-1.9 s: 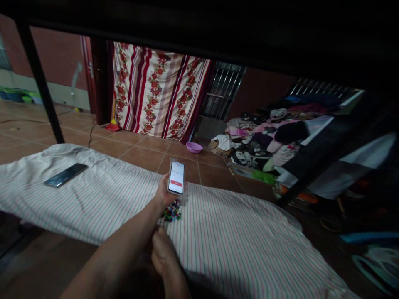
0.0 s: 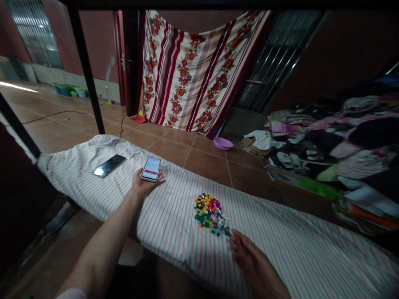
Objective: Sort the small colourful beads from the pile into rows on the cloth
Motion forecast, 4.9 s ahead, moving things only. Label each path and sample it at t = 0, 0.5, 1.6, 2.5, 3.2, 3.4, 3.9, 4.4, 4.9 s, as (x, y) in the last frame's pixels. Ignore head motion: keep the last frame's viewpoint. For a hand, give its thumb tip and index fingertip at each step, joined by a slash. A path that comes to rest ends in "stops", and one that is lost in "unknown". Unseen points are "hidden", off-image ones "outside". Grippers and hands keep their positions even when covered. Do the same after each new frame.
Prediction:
pile of small colourful beads: (211, 214) (211, 214) (211, 214) (203, 213) (200, 216) stops
left hand: (145, 170)/(155, 167) (142, 169)/(151, 166) (141, 169)/(151, 166) (142, 169)/(152, 167) (139, 168)/(151, 168) (136, 168)/(148, 168) (128, 168)/(139, 166) (124, 172)/(133, 176) (119, 176)/(128, 177)
right hand: (237, 242)/(235, 234) (233, 240)/(233, 232) (220, 214)/(230, 206) (197, 208)/(196, 198) (198, 218)/(197, 205) stops

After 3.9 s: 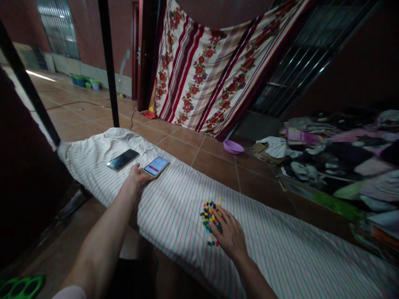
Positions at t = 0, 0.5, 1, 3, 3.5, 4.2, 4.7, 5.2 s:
pile of small colourful beads: (211, 221) (211, 221) (211, 221) (227, 226) (221, 224) (225, 226) (226, 225) (222, 223)
left hand: (141, 164)/(152, 163) (138, 167)/(145, 172) (134, 172)/(141, 173) (223, 231)/(218, 213) (253, 263)/(252, 237) (209, 236)/(202, 208) (214, 227)/(216, 209) (203, 201)/(202, 197)
right hand: (211, 222)/(211, 209) (211, 221)/(210, 209) (211, 222)/(210, 208) (247, 210)/(227, 203) (274, 226)/(248, 208) (236, 234)/(237, 224) (232, 223)/(224, 215) (242, 217)/(234, 212)

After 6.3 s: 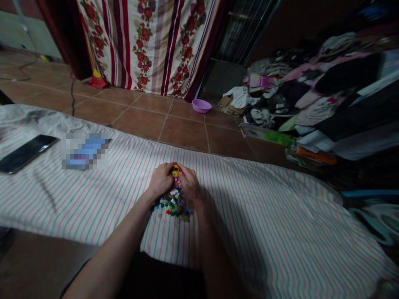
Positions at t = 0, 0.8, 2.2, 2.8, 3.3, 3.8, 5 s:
pile of small colourful beads: (174, 194) (174, 197) (167, 193) (169, 189) (168, 192) stops
left hand: (169, 175)/(177, 164) (164, 190)/(173, 177) (158, 192)/(163, 182) (161, 192)/(156, 176) (159, 187)/(161, 173) (150, 185)/(156, 177) (161, 192)/(167, 178)
right hand: (180, 172)/(174, 164) (181, 193)/(172, 182) (167, 193)/(164, 185) (188, 180)/(186, 181) (176, 178)/(170, 174) (166, 187)/(158, 178) (170, 189)/(168, 182)

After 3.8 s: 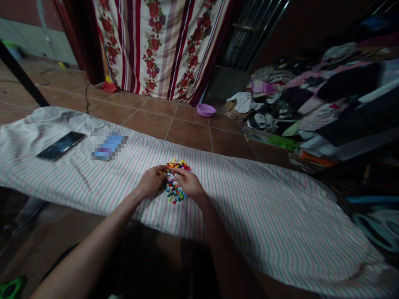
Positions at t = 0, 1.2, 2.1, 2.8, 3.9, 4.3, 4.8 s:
left hand: (163, 175)/(167, 169) (172, 181)/(177, 170) (166, 162)/(167, 161) (171, 166)/(176, 161) (172, 192)/(172, 173) (168, 180)/(170, 170) (181, 199)/(183, 181)
right hand: (176, 177)/(169, 170) (180, 179)/(178, 174) (188, 166)/(185, 163) (182, 168)/(175, 163) (179, 191)/(178, 176) (178, 180)/(172, 174) (190, 178)/(187, 178)

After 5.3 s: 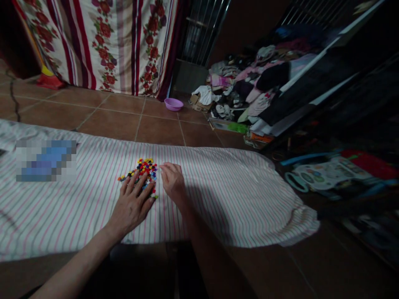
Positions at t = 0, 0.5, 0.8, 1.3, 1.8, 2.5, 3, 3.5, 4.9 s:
left hand: (150, 198)/(155, 183) (183, 232)/(190, 210) (189, 244)/(198, 223) (197, 238)/(199, 213) unknown
right hand: (162, 172)/(157, 167) (191, 189)/(196, 178) (205, 202)/(209, 188) (209, 208)/(212, 191) (208, 206)/(212, 193) (208, 202)/(212, 189) (203, 163)/(201, 156) (238, 161)/(238, 156) (270, 214)/(272, 207)

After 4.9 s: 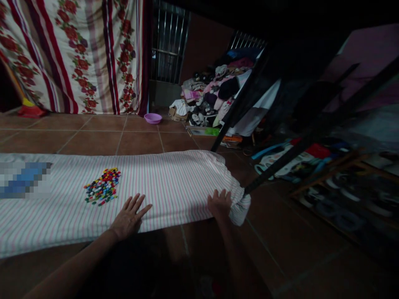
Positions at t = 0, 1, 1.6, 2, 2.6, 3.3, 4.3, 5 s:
small light blue bead: hidden hidden hidden (114, 183) (141, 166) (146, 160) (146, 162) (136, 162)
left hand: (138, 217)/(151, 206) (143, 221)/(152, 205) (89, 197)/(98, 193) (88, 192)/(96, 190) (82, 187)/(90, 184) (82, 186)/(90, 183) (74, 188)/(83, 186) (74, 194)/(83, 191)

